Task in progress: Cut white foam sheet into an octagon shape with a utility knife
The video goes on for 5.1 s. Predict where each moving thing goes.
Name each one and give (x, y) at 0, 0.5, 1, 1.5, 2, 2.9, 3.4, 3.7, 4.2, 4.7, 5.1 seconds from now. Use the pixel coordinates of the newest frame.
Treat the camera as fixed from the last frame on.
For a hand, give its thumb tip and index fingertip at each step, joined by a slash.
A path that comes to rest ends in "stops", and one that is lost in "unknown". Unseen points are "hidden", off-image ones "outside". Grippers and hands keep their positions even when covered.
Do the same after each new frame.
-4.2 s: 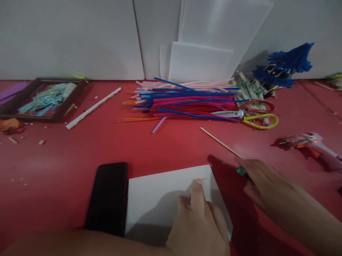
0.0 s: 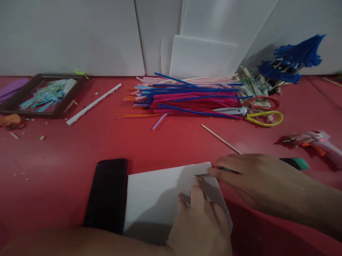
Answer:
white foam sheet: (176, 203) (176, 203) (176, 203) (176, 203) (176, 203) (176, 202) (179, 207) (179, 199) (178, 198) (178, 198) (197, 199)
black and green utility knife: hidden (256, 169) (259, 169) (269, 170) (265, 173) (257, 178) (262, 179) (273, 182) (278, 179) (281, 180) (267, 176)
short wooden stick piece: (200, 176) (200, 176) (200, 176) (200, 176) (200, 176) (218, 174) (220, 171) (226, 172) (234, 168) (237, 170) (229, 169)
left hand: (210, 212)/(207, 206) (214, 213)/(210, 206) (210, 213)/(209, 202) (215, 215)/(208, 205) (210, 213)/(205, 212) (193, 227)/(196, 187) (188, 201)/(190, 173) (173, 180)/(167, 151) (166, 180)/(180, 147) (166, 181)/(180, 152) (178, 186)/(178, 150)

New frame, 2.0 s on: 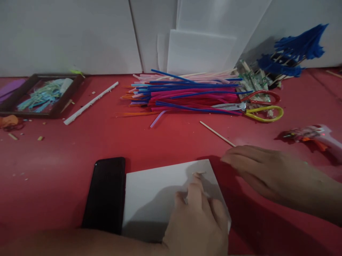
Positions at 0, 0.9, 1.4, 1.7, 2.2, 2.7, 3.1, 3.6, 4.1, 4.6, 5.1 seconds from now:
white foam sheet: (174, 200) (175, 200) (177, 204) (178, 197) (177, 195) (177, 196) (195, 196) (222, 208) (226, 201) (220, 207) (222, 211)
black and green utility knife: (263, 169) (254, 174) (260, 175) (270, 178) (276, 175) (279, 176) (265, 172) (223, 161) (229, 172) (244, 169) (256, 169)
short wooden stick piece: (199, 173) (216, 171) (217, 168) (224, 168) (231, 164) (234, 167) (226, 165) (192, 171) stops
left hand: (209, 210)/(204, 209) (191, 223)/(194, 184) (186, 199)/(188, 170) (171, 178)/(165, 149) (165, 178)/(178, 145) (164, 179)/(178, 150) (177, 184)/(177, 148) (197, 224)/(180, 177) (195, 228)/(200, 206) outside/(202, 194) (200, 226)/(204, 194)
right hand: (240, 165)/(223, 168) (227, 169)/(223, 176) (236, 168)/(227, 173) (240, 169)/(234, 175) (244, 169)/(241, 173) (244, 170)/(243, 176) (238, 164)/(227, 169) (201, 162)/(201, 170) (197, 173)/(197, 168) (215, 162)/(211, 149) (214, 161)/(214, 153)

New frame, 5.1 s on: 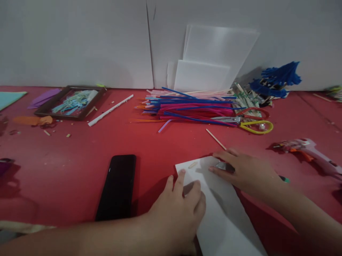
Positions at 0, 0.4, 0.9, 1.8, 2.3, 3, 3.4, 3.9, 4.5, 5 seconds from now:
white foam sheet: (219, 208) (189, 212) (194, 206) (195, 202) stops
black and green utility knife: (250, 173) (248, 185) (222, 167) (231, 153) stops
short wooden stick piece: (193, 166) (193, 166) (190, 164) (189, 164) (190, 164) (185, 169) stops
left hand: (199, 219)/(204, 193) (200, 226)/(195, 191) (204, 224)/(196, 186) (179, 198)/(189, 184) (196, 209)/(193, 184) (192, 197)/(192, 186) (188, 196)/(191, 186) (191, 195)/(191, 186) (190, 193)/(192, 185) (188, 196)/(192, 185)
right hand: (214, 165)/(214, 158) (210, 177)/(215, 174) (200, 164)/(194, 166) (206, 151)/(205, 145) (199, 160)/(193, 160) (192, 166)/(187, 170) (194, 166)/(187, 170) (193, 166)/(187, 169) stops

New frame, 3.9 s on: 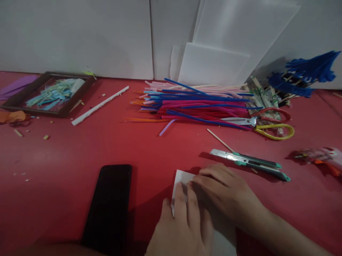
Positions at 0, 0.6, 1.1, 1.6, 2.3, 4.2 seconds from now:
black and green utility knife: (250, 163) (250, 163) (250, 163) (250, 163) (250, 163) (231, 160)
left hand: (200, 219)/(199, 203) (199, 216)/(199, 202) (196, 218)/(200, 203) (192, 216)/(201, 202) (186, 216)/(199, 202) unknown
right hand: (203, 181)/(194, 183) (204, 177)/(197, 179) (202, 178)/(196, 181) (206, 176)/(196, 183) (206, 174)/(195, 181) (216, 169)/(201, 177)

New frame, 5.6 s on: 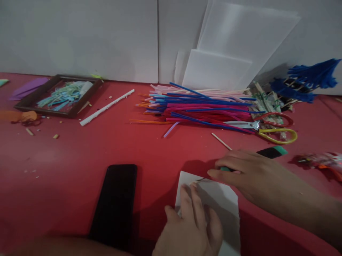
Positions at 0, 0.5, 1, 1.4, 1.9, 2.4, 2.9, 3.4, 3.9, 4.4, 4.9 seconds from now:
white foam sheet: (206, 224) (206, 224) (206, 224) (206, 224) (206, 224) (206, 224) (206, 224) (206, 224) (206, 224) (206, 224) (207, 232)
black and green utility knife: (243, 164) (252, 161) (259, 175) (265, 175) (270, 176) (261, 190) (257, 187) (255, 188) (256, 188) (253, 190) (271, 179)
left hand: (196, 217)/(205, 206) (197, 219)/(205, 205) (194, 198)/(197, 190) (176, 168)/(182, 170) (179, 159)/(177, 150) (185, 203)/(188, 168) (183, 204)/(183, 173) (185, 205)/(181, 174) (185, 206)/(181, 174) (179, 200)/(184, 172) (193, 209)/(193, 175)
right hand: (228, 172)/(210, 177) (235, 173)/(214, 177) (240, 170)/(221, 160) (244, 162)/(228, 153) (249, 168)/(232, 158) (241, 184)/(216, 181) (233, 185)/(215, 181) (232, 185)/(212, 181) (234, 186)/(214, 180) (231, 187)/(212, 182) (250, 162)/(238, 153)

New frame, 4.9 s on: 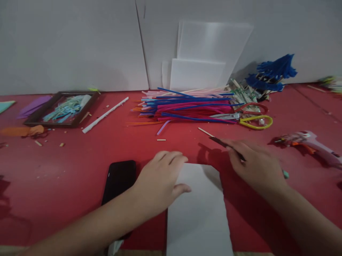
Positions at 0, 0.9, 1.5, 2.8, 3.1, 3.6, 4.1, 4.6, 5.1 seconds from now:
white foam sheet: (198, 209) (200, 214) (195, 212) (196, 202) (201, 213) (198, 212) (196, 212) (196, 212) (202, 206)
black and green utility knife: (247, 158) (246, 161) (246, 160) (246, 160) (246, 161) (238, 166) (226, 166) (229, 167) (252, 186)
left hand: (187, 193)/(185, 164) (178, 171)/(180, 167) (178, 161)/(181, 161) (173, 150)/(177, 150) (178, 166)/(178, 162) (201, 222)/(193, 182) (191, 218)/(192, 185) (187, 211)/(191, 185) (178, 200)/(180, 165)
right hand: (232, 147)/(222, 142) (227, 151)/(217, 145) (227, 150)/(218, 145) (227, 150)/(217, 146) (227, 152)/(216, 144) (224, 166)/(201, 164) (208, 169)/(192, 169) (212, 169)/(193, 168) (247, 193)/(217, 179)

